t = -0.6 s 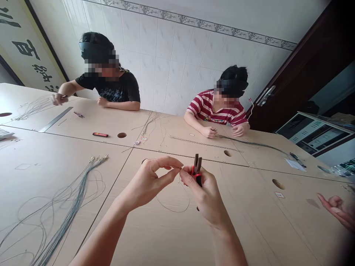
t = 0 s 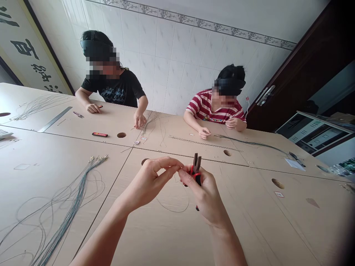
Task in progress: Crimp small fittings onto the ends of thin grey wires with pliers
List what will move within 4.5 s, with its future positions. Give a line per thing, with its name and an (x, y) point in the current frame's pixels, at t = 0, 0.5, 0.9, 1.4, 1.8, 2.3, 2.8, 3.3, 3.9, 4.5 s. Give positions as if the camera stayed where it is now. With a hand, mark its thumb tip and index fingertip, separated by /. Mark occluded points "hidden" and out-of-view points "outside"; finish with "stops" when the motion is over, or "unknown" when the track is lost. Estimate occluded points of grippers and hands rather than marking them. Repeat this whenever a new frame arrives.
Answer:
left hand: (178, 167)/(184, 173) (177, 164)/(183, 168) (181, 169)/(184, 175) (176, 166)/(178, 174) (177, 167)/(180, 174) (179, 171)/(181, 171) (177, 168)/(178, 174) (177, 168)/(177, 175) (175, 173)/(175, 180) (177, 167)/(175, 175)
right hand: (181, 169)/(182, 178) (183, 168)/(185, 179) (185, 166)/(184, 176) (187, 165)/(184, 173) (185, 167)/(183, 177) (186, 167)/(185, 177) (185, 167)/(184, 175) (186, 167)/(184, 164) (184, 172)/(183, 175) (185, 171)/(188, 181)

